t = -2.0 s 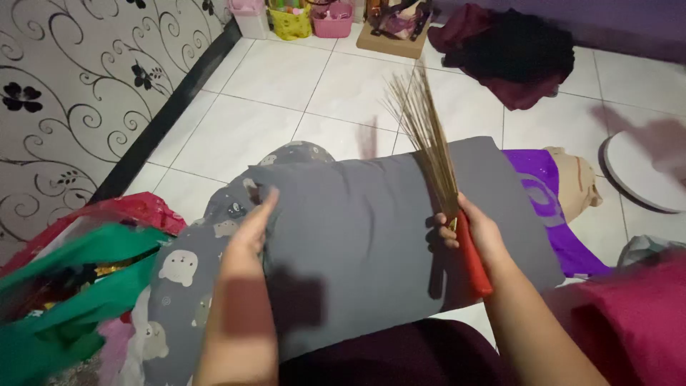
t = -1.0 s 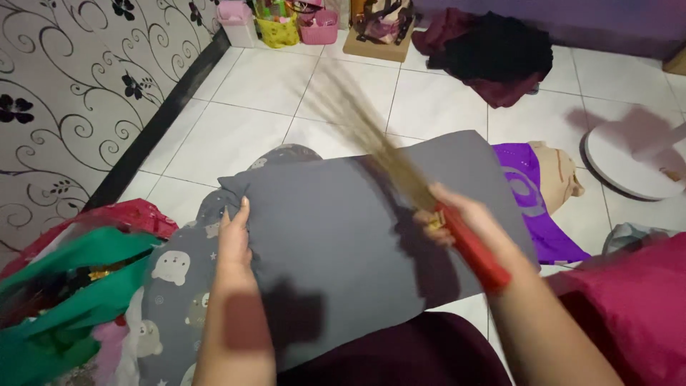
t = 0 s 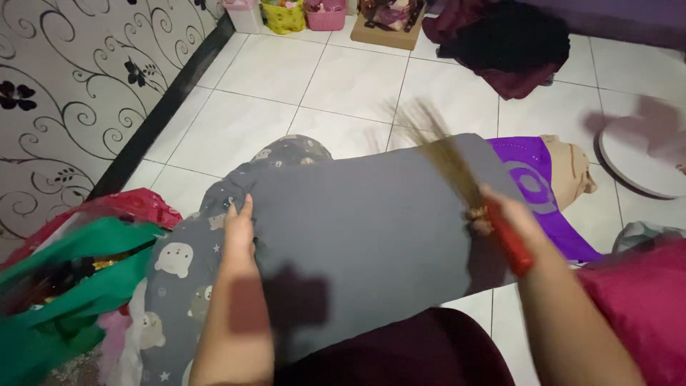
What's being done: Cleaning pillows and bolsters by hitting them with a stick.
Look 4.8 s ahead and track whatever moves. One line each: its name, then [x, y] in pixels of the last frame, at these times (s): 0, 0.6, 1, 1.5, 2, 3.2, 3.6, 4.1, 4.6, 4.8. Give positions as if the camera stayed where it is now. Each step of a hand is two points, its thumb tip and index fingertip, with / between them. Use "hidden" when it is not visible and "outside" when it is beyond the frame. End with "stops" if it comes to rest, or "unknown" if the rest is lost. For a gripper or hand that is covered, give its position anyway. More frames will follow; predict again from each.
stick broom with red handle: [469, 193] [403, 213] [509, 185] [428, 192] [366, 206] [514, 178] [415, 184] [491, 186] [389, 223] [497, 195]
plain grey pillow: [375, 238] [396, 223] [381, 228] [385, 234] [392, 234] [373, 233] [396, 224] [386, 223] [393, 216] [382, 221]
left hand: [249, 195]/[243, 195] [326, 203]/[311, 184] [277, 203]/[248, 198] [263, 204]/[253, 220] [257, 210]/[252, 229] [288, 242]/[262, 230] [327, 238]/[309, 206] [313, 218]/[306, 199] stops
right hand: [485, 187]/[478, 208] [421, 211]/[408, 229] [530, 181]/[513, 193] [440, 186]/[433, 203] [398, 194]/[382, 212] [524, 188]/[507, 199] [429, 187]/[414, 200] [505, 190]/[495, 201] [412, 233]/[406, 247] [511, 195]/[495, 206]

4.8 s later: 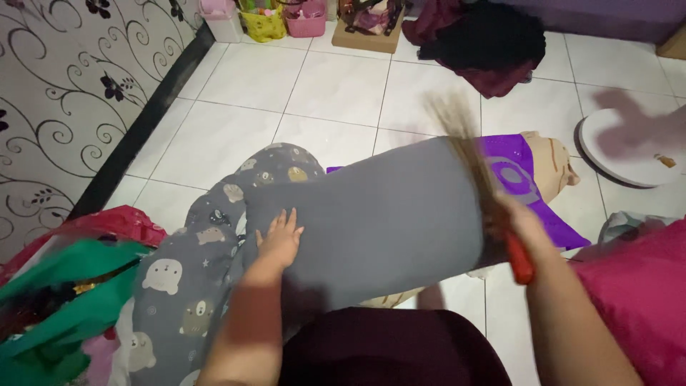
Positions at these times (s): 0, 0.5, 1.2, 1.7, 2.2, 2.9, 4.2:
stick broom with red handle: [485, 193] [390, 222] [498, 194] [503, 194] [615, 175] outside [507, 139]
plain grey pillow: [373, 225] [384, 221] [371, 225] [367, 226] [403, 208] outside [655, 306]
purple pillow with circles: [517, 177] [517, 177] [517, 177] [517, 177] [517, 177] [517, 177] [449, 194]
left hand: [301, 230]/[292, 210] [298, 230]/[290, 211] [298, 231]/[289, 213] [264, 230]/[230, 240] [303, 166]/[290, 168] outside [381, 202]/[351, 185]
right hand: [498, 193]/[483, 204] [420, 239]/[404, 243] [510, 202]/[494, 211] [482, 212]/[504, 196] [570, 229]/[600, 212] outside [511, 196]/[534, 164]

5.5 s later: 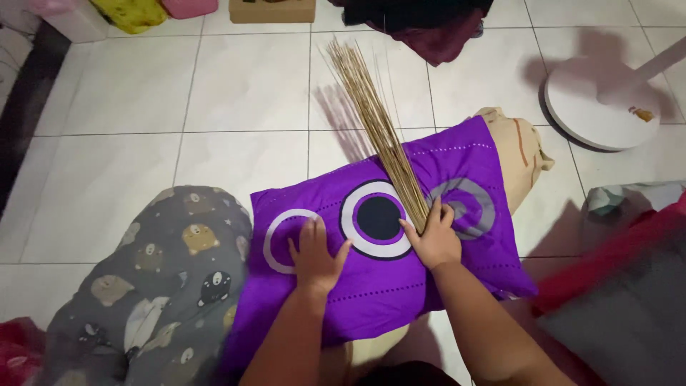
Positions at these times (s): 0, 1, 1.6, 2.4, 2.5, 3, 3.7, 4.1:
stick broom with red handle: [397, 166] [422, 161] [360, 240] [310, 320] [286, 346] [303, 264] [280, 358] [293, 340]
purple pillow with circles: [375, 236] [345, 341] outside outside outside [346, 373] [345, 364] outside
left hand: [352, 244]/[317, 218] [245, 290]/[243, 295] [207, 357]/[184, 327] [225, 352]/[199, 329] [225, 352]/[199, 330] [173, 332]/[153, 330] [191, 335]/[192, 337] [186, 343]/[181, 344]
right hand: [402, 222]/[440, 198] [438, 249]/[460, 247] [386, 327]/[419, 287] [347, 381]/[358, 331] outside/[340, 346] [361, 347]/[375, 287] outside/[348, 337] [345, 380]/[347, 330]

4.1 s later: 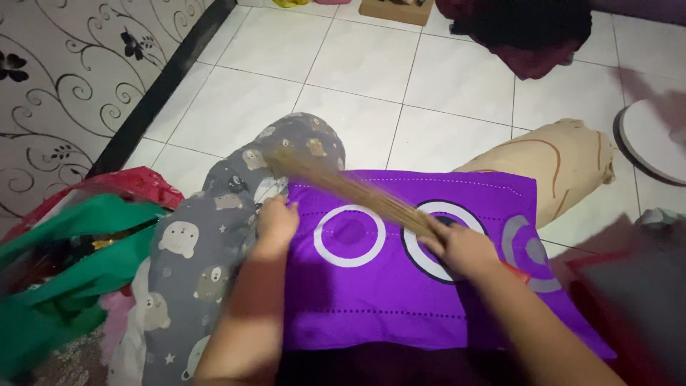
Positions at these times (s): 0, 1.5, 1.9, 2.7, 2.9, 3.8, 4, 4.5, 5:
stick broom with red handle: [386, 208] [448, 198] [482, 170] [417, 217] [487, 197] [412, 204] [510, 194] [520, 189] [470, 167]
left hand: [295, 204]/[288, 207] [344, 217]/[328, 198] [339, 217]/[324, 200] [306, 218]/[288, 211] [306, 219]/[288, 214] [339, 217]/[323, 197] [341, 217]/[326, 196] [338, 218]/[323, 197] [338, 209]/[315, 190]
right hand: [421, 240]/[425, 215] [465, 237]/[477, 224] [497, 226]/[513, 211] [457, 259]/[462, 237] [499, 229]/[513, 213] [445, 240]/[449, 226] [516, 226]/[527, 221] [528, 231]/[544, 224] [490, 205]/[504, 192]

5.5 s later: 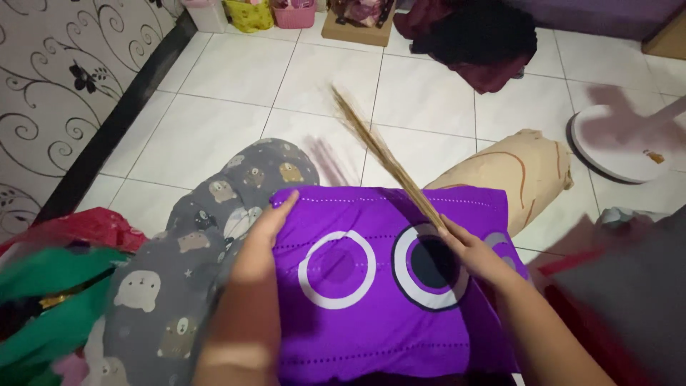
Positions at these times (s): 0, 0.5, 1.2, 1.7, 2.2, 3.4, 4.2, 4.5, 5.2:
stick broom with red handle: [405, 182] [361, 192] [434, 211] [390, 216] [367, 219] [455, 139] [478, 196] [387, 179] [452, 200]
purple pillow with circles: [394, 279] [395, 278] [398, 285] [394, 285] [393, 282] [392, 229] [412, 199] [410, 192] [400, 199]
left hand: [291, 192]/[278, 206] [290, 212]/[290, 192] [283, 225]/[280, 203] [277, 225]/[274, 206] [276, 225]/[272, 203] [309, 236]/[290, 229] [349, 173]/[321, 148] [337, 157]/[309, 135] [311, 183]/[289, 164]
right hand: [440, 232]/[441, 218] [411, 231]/[401, 221] [464, 244]/[467, 236] [431, 258]/[434, 247] [416, 256]/[419, 236] [455, 199]/[478, 179] [487, 229]/[499, 215] [425, 239]/[420, 220] [476, 239]/[483, 230]

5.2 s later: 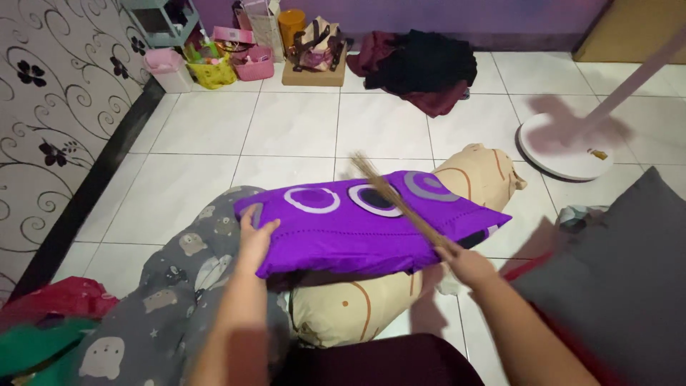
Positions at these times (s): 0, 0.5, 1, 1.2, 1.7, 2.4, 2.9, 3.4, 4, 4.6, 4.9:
stick broom with red handle: [413, 218] [322, 223] [470, 203] [466, 211] [460, 97] [322, 142] [372, 193] [368, 197] [384, 160] [348, 245] [343, 241]
purple pillow with circles: [364, 223] [364, 226] [356, 234] [356, 233] [364, 219] [388, 249] [388, 247] [395, 247] [386, 243] [311, 317] [314, 319]
left hand: [276, 220]/[255, 205] [276, 230]/[255, 213] [270, 248]/[246, 234] [271, 252]/[245, 245] [303, 234]/[291, 213] [363, 293]/[365, 262] [324, 257]/[309, 239] [320, 257]/[295, 265] [292, 242]/[286, 244] [278, 278]/[257, 280] [288, 285]/[280, 287]
right hand: [438, 251]/[445, 241] [361, 260]/[363, 246] [466, 228]/[492, 221] [452, 225]/[474, 227] [429, 163]/[436, 145] [349, 192]/[360, 168] [399, 231]/[409, 208] [410, 233]/[416, 226] [423, 214]/[430, 208] [361, 277]/[381, 259] [363, 282]/[382, 257]

